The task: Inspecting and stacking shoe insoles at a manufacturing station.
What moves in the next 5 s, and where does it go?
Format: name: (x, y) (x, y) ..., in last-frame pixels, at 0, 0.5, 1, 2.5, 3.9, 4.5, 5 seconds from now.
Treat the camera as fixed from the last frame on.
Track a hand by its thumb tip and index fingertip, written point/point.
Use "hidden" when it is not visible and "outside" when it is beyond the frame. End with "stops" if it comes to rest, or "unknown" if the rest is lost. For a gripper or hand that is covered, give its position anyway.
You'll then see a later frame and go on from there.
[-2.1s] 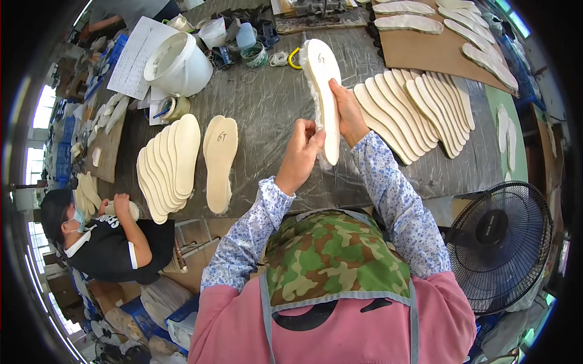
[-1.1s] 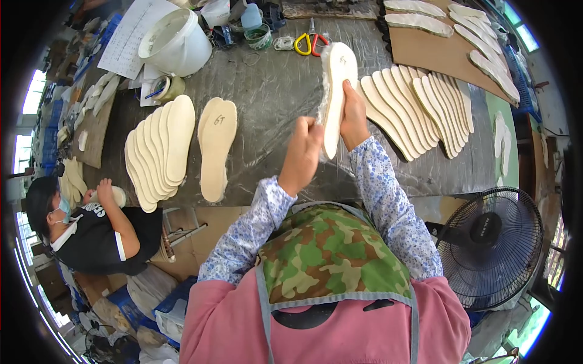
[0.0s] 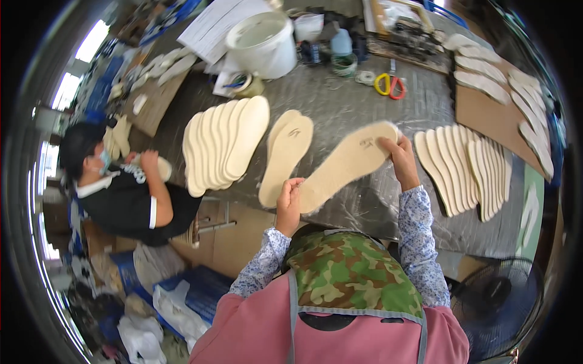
fleece-backed insole marked 6T: (349, 164) (283, 164) (290, 156) hidden (291, 138) stops
white fleece insole liner: (482, 86) (482, 86) (482, 86) (527, 154) (371, 173) (378, 175) (376, 178)
left hand: (295, 188)/(300, 181) (247, 200)/(260, 197) (267, 198)/(259, 180) (347, 168)/(354, 164) (318, 161)/(316, 150) (326, 158)/(324, 151) (325, 156)/(325, 153)
right hand: (381, 140)/(377, 129) (309, 128)/(306, 122) (298, 123)/(306, 109) (548, 172)/(552, 179) (412, 190)/(415, 190) (416, 196)/(419, 193) (426, 201)/(428, 200)

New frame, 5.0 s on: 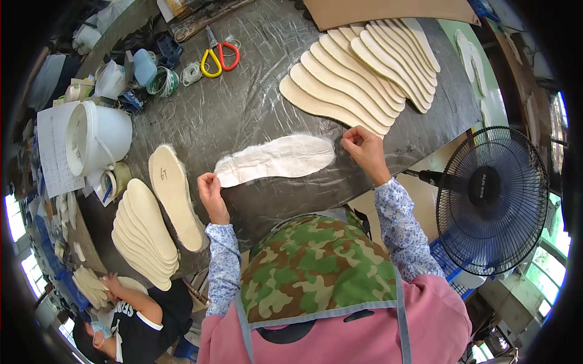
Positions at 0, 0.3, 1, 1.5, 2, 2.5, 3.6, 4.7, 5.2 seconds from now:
white fleece insole liner: (275, 159) (276, 160) (276, 160) (289, 169) (269, 155) stops
plain beige insole: (423, 45) (423, 45) (423, 45) (423, 45) (423, 45) (424, 45) (506, 76) (274, 216) (278, 150)
plain beige insole: (323, 109) (316, 107) (335, 77) (330, 103) stops
left hand: (215, 179)/(213, 176) (211, 185)/(205, 176) (217, 188)/(208, 173) (256, 211)/(243, 190) (320, 206)/(327, 187) (409, 113)/(421, 103) (446, 90)/(449, 86) (244, 229)/(248, 210) (265, 202)/(264, 180)
right hand: (344, 141)/(345, 137) (334, 120)/(327, 109) (364, 93)/(359, 83) (329, 148)/(331, 132) (281, 103)/(279, 90) (429, 69)/(436, 67) (516, 120)/(515, 114) (312, 200)/(307, 190) (289, 179)/(287, 145)

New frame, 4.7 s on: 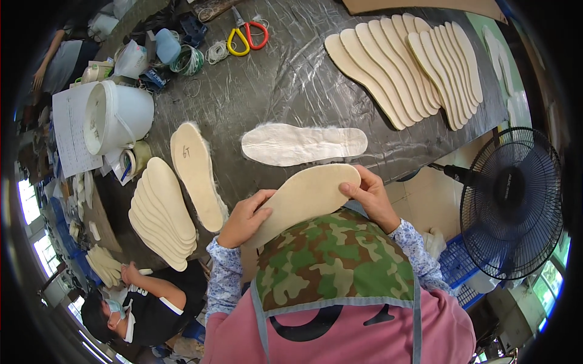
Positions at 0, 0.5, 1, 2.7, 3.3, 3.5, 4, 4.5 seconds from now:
plain beige insole: (302, 198) (310, 129) (224, 158) (308, 138) (308, 137) (307, 136) (300, 136) (294, 141)
left hand: (269, 210)/(274, 191) (295, 183)/(294, 160) (184, 156)/(162, 138) (231, 158)/(229, 148) (232, 161)/(229, 151) (232, 160)/(229, 149) (235, 156)/(236, 142) (241, 153)/(240, 139)
right hand: (342, 184)/(337, 174) (323, 159)/(321, 125) (268, 177)/(255, 165) (367, 156)/(369, 156) (366, 155)/(368, 156) (366, 155)/(368, 156) (369, 157)/(370, 157) (372, 157)/(372, 158)

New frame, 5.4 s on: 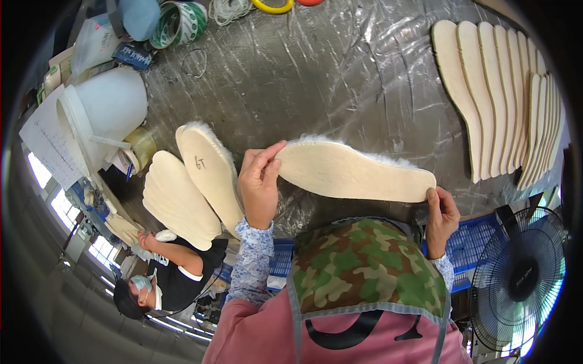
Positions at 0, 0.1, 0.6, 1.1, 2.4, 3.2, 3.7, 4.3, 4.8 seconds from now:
white fleece insole liner: (351, 148) (351, 148) (351, 148) (351, 148) (337, 183) (276, 200) (303, 242) (339, 172) (396, 139)
plain beige insole: (353, 173) (353, 174) (354, 175) (350, 173) (336, 186) (323, 246) (340, 298) (373, 218) (412, 181)
left hand: (277, 162)/(280, 146) (276, 162)/(280, 146) (271, 162)/(277, 145) (273, 166)/(278, 149) (251, 171)/(260, 139) (292, 292)/(231, 245) (306, 341)/(249, 338) (311, 292)/(297, 233) (372, 245)/(364, 205)
right hand: (432, 191)/(431, 190) (431, 191)/(431, 190) (428, 191)/(431, 197) (348, 206)/(350, 146) (347, 228)/(331, 164) (331, 248)/(355, 191) (334, 264)/(381, 230) (358, 261)/(409, 171) (418, 186)/(389, 109)

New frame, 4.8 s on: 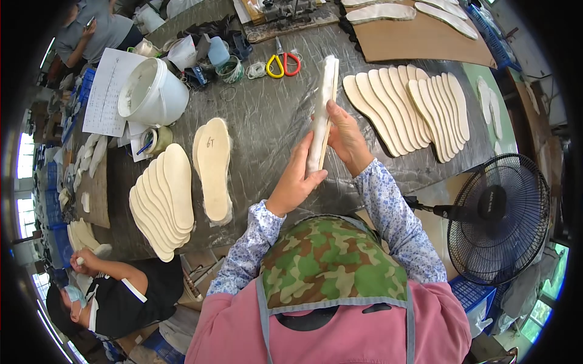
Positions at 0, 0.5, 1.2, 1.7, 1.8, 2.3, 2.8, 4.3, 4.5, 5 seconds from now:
white fleece insole liner: (322, 111) (310, 121) (325, 130) (323, 143) (326, 144) (317, 140) (318, 150) (335, 161) (328, 169) (321, 152)
plain beige insole: (330, 114) (326, 123) (299, 154) (300, 156) (301, 158) (311, 165) (312, 164) (302, 170) (308, 177) (308, 166)
left hand: (323, 171)/(310, 132) (304, 173)/(300, 153) (283, 169)/(283, 148) (304, 134)/(306, 116) (303, 137)/(305, 122) (298, 156)/(302, 139) (298, 159)/(303, 146) (335, 147)/(332, 146) (334, 145)/(331, 144) (337, 126)/(340, 137)
right hand: (328, 103)/(318, 103) (349, 96)/(332, 97) (327, 140)/(319, 140) (335, 131)/(322, 132) (336, 131)/(328, 130) (340, 156)/(343, 140) (341, 166)/(344, 152) (334, 179)/(331, 167) (328, 204)/(318, 191) (333, 193)/(328, 178)

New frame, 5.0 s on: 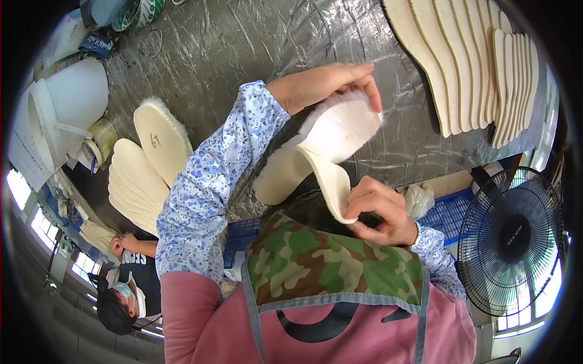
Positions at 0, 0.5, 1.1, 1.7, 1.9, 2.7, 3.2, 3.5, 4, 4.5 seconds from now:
white fleece insole liner: (335, 132) (349, 117) (343, 110) (342, 114) (344, 114) (295, 141) (350, 103) (315, 111) (291, 135) (273, 183)
plain beige insole: (314, 168) (313, 153) (325, 146) (331, 145) (332, 145) (364, 131) (347, 137) (327, 135) (305, 150) (281, 189)
left hand: (369, 90)/(373, 108) (304, 120)/(306, 110) (303, 142)/(303, 124) (304, 144)/(307, 127) (303, 142)/(305, 127) (360, 120)/(366, 100) (339, 137)/(337, 99) (319, 168)/(312, 135) (277, 180)/(247, 166) (255, 206)/(233, 197)
right hand: (350, 221)/(347, 213) (371, 171)/(378, 153) (382, 136)/(385, 128) (384, 133)/(389, 127) (382, 133)/(388, 127) (385, 123)/(390, 118) (367, 137)/(363, 117) (339, 138)/(343, 92) (340, 131)/(336, 89) (319, 159)/(313, 156)

